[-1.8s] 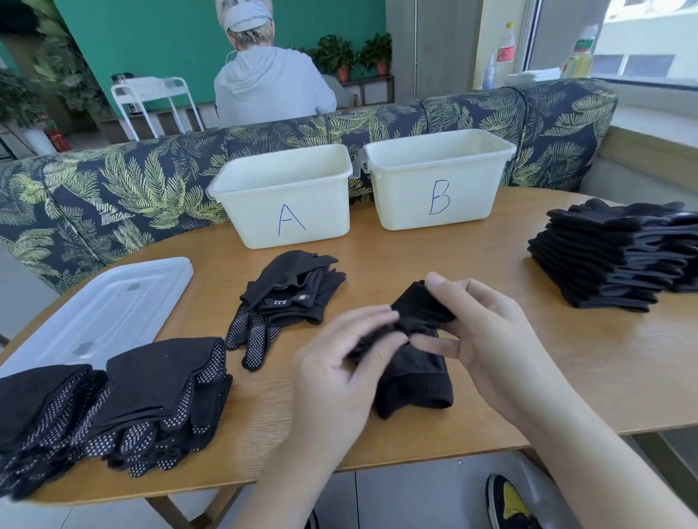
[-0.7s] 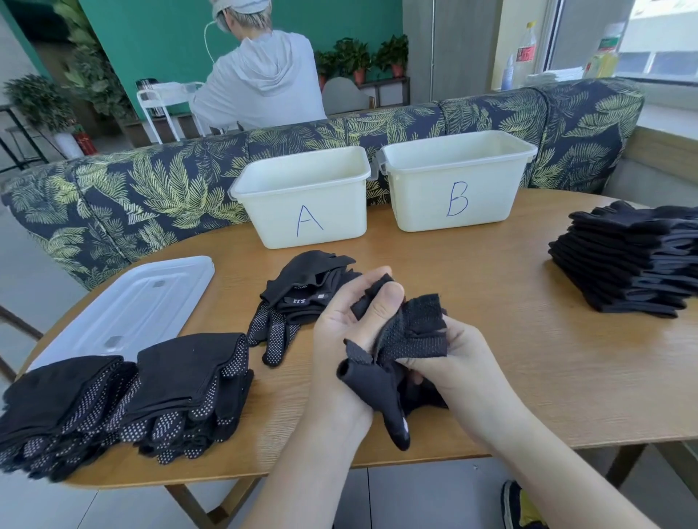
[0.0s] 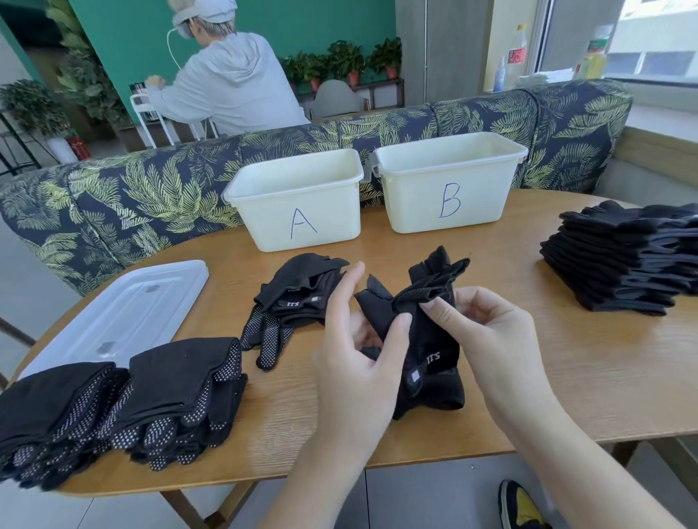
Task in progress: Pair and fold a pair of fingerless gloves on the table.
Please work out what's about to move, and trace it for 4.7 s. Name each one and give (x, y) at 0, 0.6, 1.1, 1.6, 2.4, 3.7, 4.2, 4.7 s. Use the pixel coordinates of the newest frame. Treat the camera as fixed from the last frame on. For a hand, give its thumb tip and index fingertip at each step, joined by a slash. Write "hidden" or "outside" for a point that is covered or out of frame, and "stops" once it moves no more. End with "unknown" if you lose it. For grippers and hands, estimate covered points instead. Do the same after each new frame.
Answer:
black fingerless glove: (414, 322) (416, 327) (414, 333) (410, 348) (399, 351) (395, 354) (395, 355) (407, 356)
left hand: (405, 316)/(363, 262) (391, 323)/(359, 279) (397, 347)/(373, 303) (397, 361)/(378, 332) (366, 337)/(369, 321) (354, 336)/(362, 321) (349, 352)/(359, 336) (385, 374)/(389, 363)
right hand: (427, 301)/(434, 311) (440, 307)/(450, 290) (424, 338)/(438, 284) (418, 345)/(422, 311) (402, 380)/(395, 347) (405, 381)/(398, 351) (402, 401)/(394, 361) (420, 424)/(411, 371)

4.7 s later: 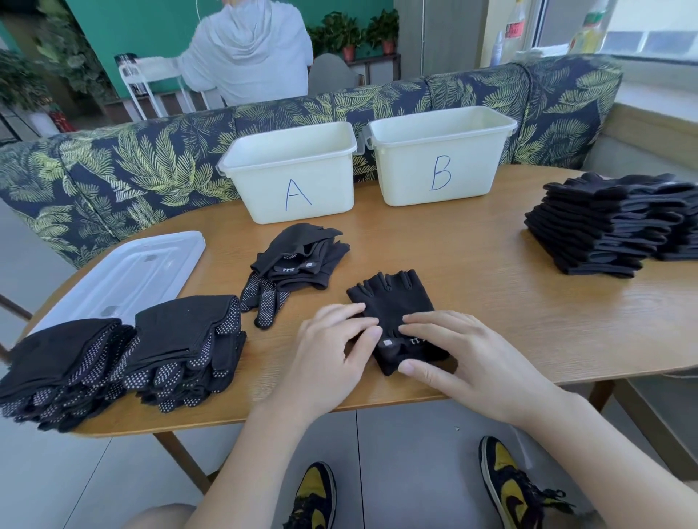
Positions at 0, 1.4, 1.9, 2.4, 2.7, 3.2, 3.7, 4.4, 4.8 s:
black fingerless glove: (395, 311) (474, 375) (601, 316) outside outside outside outside outside outside
left hand: (374, 327)/(379, 320) (460, 391)/(455, 340) (578, 340)/(598, 270) outside outside outside outside outside (679, 181)/(678, 168)
right hand: (405, 366)/(398, 325) (546, 387)/(518, 362) (640, 337)/(640, 285) outside outside outside outside outside outside

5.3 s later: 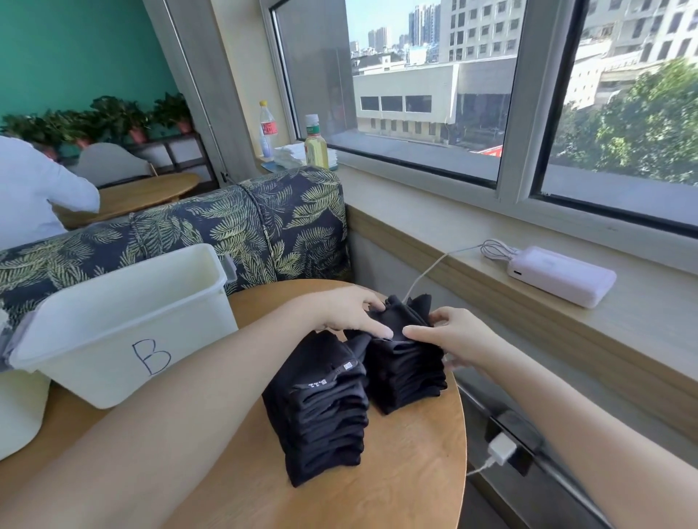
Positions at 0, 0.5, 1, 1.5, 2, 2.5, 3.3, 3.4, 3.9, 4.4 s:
black fingerless glove: (401, 324) (405, 341) (390, 341) stops
left hand: (391, 335)/(384, 309) (394, 354)/(384, 328) (324, 333)/(317, 290) outside outside outside outside outside outside outside
right hand: (402, 330)/(421, 325) (409, 347)/(429, 342) (379, 328)/(386, 315) outside outside outside outside outside outside outside

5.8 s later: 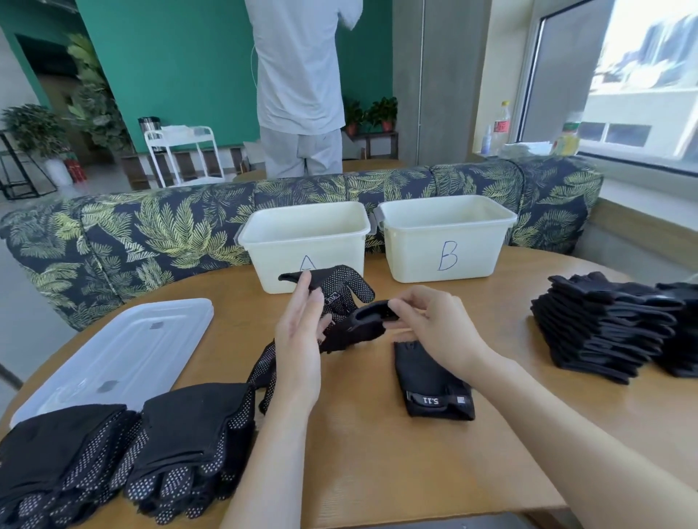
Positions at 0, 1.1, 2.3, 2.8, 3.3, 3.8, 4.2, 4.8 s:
black fingerless glove: (358, 325) (441, 362) (466, 369) (461, 349) (479, 341) (479, 341) (449, 366) (457, 383)
black non-slip dotted glove: (336, 288) (323, 342) stops
left hand: (319, 291)/(307, 270) (350, 371)/(336, 347) (449, 406)/(450, 406) (450, 352)/(446, 321) (464, 365)/(445, 329) (448, 355)/(454, 334) (427, 357)/(436, 329) (440, 386)/(431, 354)
right hand: (397, 303)/(394, 313) (472, 372)/(471, 373) (495, 357)/(505, 343) (482, 346)/(488, 338) (510, 331)/(495, 328) (503, 333)/(492, 323) (476, 366)/(485, 360) (475, 396)/(493, 406)

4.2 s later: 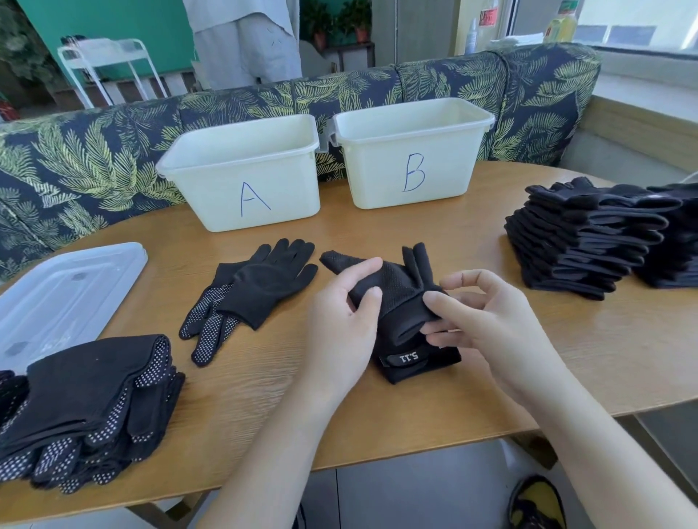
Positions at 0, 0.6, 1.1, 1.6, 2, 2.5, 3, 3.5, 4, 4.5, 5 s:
black fingerless glove with logo strap: (414, 358) (414, 358) (414, 358) (414, 358) (431, 408) (453, 473) outside outside hidden hidden hidden
black fingerless glove: (395, 297) (402, 315) (398, 317) (407, 316) (403, 309) (415, 339) (420, 346) (433, 361) (457, 356) (539, 301) (646, 220)
left hand: (373, 288)/(384, 255) (392, 320)/(383, 285) (404, 315)/(394, 284) (401, 320)/(396, 289) (397, 358)/(421, 336) (441, 499)/(433, 393) (422, 483)/(406, 396) (455, 420)/(463, 404) (534, 466)/(521, 378) (695, 398)/outside outside
right hand: (428, 294)/(441, 286) (429, 327)/(448, 336) (421, 310)/(412, 289) (438, 322)/(431, 292) (449, 369)/(436, 353) (447, 472)/(437, 406) (476, 462)/(473, 451) (510, 485)/(506, 462) (597, 464)/(591, 384) outside outside

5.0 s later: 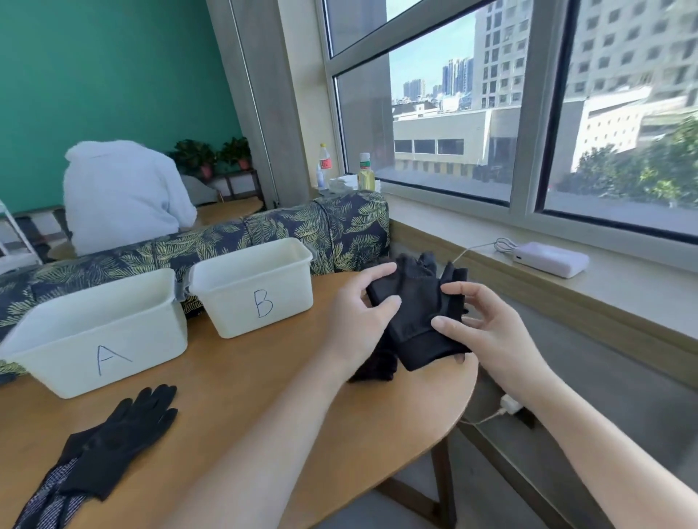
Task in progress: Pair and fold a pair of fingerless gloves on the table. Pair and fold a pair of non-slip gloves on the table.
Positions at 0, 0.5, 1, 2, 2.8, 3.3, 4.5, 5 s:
black fingerless glove: (420, 308) (435, 268) (434, 304) (436, 283) (436, 283) (436, 283) (436, 283) hidden
black non-slip dotted glove: (122, 438) (122, 438) (122, 438) (122, 438) (144, 421) (142, 426) (200, 474) (199, 480)
left hand: (395, 300)/(396, 266) (423, 258)/(420, 231) (431, 297)/(417, 293) (342, 303)/(342, 303) (108, 465)/(110, 451) (103, 463)/(104, 452) (189, 503)/(187, 465) (118, 496)/(122, 480)
right hand: (435, 322)/(442, 292) (443, 256)/(449, 240) (438, 287)/(443, 288) (369, 295)/(367, 298) (165, 470)/(176, 447) (142, 453)/(159, 424) (206, 491)/(209, 448) (176, 454)/(178, 431)

